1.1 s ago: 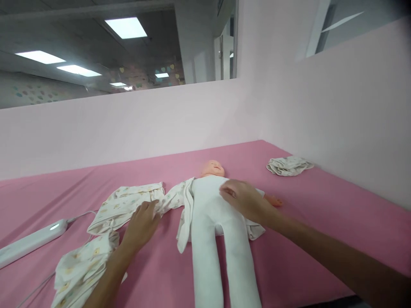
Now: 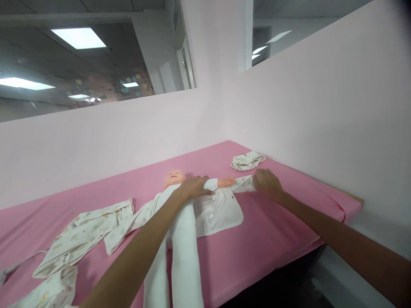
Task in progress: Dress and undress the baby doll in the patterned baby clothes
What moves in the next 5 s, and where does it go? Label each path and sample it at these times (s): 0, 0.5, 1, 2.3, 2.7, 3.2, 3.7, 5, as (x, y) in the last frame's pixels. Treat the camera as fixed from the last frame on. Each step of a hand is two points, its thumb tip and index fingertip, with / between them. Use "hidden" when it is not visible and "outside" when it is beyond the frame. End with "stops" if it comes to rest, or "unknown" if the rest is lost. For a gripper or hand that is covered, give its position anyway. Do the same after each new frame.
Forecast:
baby doll with white body: (173, 214) (178, 213) (178, 211) (182, 225) stops
green-patterned baby shirt: (215, 210) (220, 209) (217, 213) (207, 203) (202, 205) (198, 200) (182, 217) (183, 217)
left hand: (214, 193)/(208, 187) (213, 193)/(211, 186) (226, 184)/(222, 180) (204, 198)/(204, 199) (153, 228)/(153, 227) (153, 225)/(149, 234) (165, 213)/(163, 212) (170, 193)/(173, 194)
right hand: (257, 177)/(257, 180) (238, 181)/(239, 179) (219, 188)/(220, 191) (210, 210)/(206, 193) (214, 236)/(209, 224) (194, 217)/(188, 214) (183, 204)/(188, 203) (179, 188)/(177, 191)

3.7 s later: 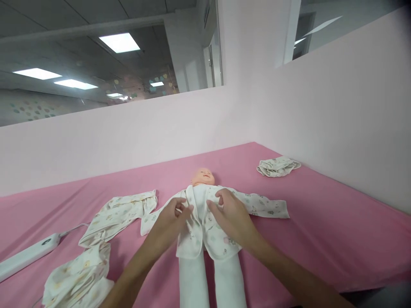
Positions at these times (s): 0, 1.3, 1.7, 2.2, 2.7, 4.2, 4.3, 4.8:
left hand: (193, 208)/(189, 207) (194, 189)/(197, 190) (197, 189)/(198, 193) (198, 190)/(200, 193) (197, 187)/(197, 194) (192, 203)/(197, 208) (193, 202)/(197, 206) (195, 200)/(199, 199)
right hand: (210, 202)/(215, 202) (204, 185)/(201, 188) (204, 185)/(201, 190) (203, 190)/(202, 199) (205, 192)/(198, 187) (211, 201)/(208, 204) (209, 201)/(207, 205) (205, 202)/(203, 203)

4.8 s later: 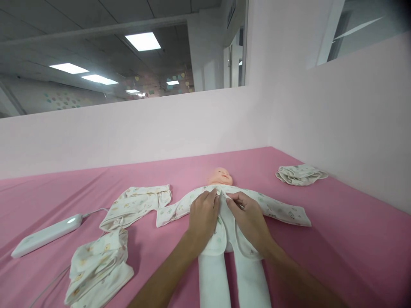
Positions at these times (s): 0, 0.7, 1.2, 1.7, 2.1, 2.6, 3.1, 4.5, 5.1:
green-patterned baby shirt: (225, 211) (223, 210) (224, 210) (224, 209) (226, 202) stops
left hand: (215, 197)/(219, 196) (215, 203)/(220, 211) (218, 198)/(220, 208) (220, 199)/(221, 208) (217, 220)/(220, 222) (218, 218)/(221, 225) (218, 215)/(223, 222) (222, 218)/(228, 228) (224, 211)/(222, 224)
right hand: (228, 200)/(224, 200) (224, 204)/(216, 199) (226, 207)/(218, 198) (226, 210)/(222, 193) (235, 223)/(234, 228) (237, 218)/(233, 219) (235, 215)/(231, 217) (235, 228)/(221, 213) (234, 234)/(225, 208)

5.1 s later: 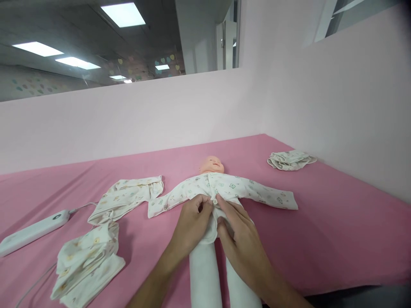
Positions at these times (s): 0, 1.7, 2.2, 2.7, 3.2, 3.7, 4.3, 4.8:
baby doll with white body: (216, 210) (218, 208) (211, 191) (210, 184) (214, 185) stops
green-patterned baby shirt: (215, 194) (235, 197) (218, 178) (214, 172) (217, 173) (212, 173) stops
left hand: (212, 200)/(211, 213) (205, 189)/(211, 193) (201, 175)/(208, 175) unknown
right hand: (223, 222)/(214, 197) (235, 188)/(230, 189) (223, 172)/(217, 175) (221, 169)/(217, 170) (234, 170)/(232, 176) (286, 158)/(284, 160) (369, 198)/(327, 224) unknown

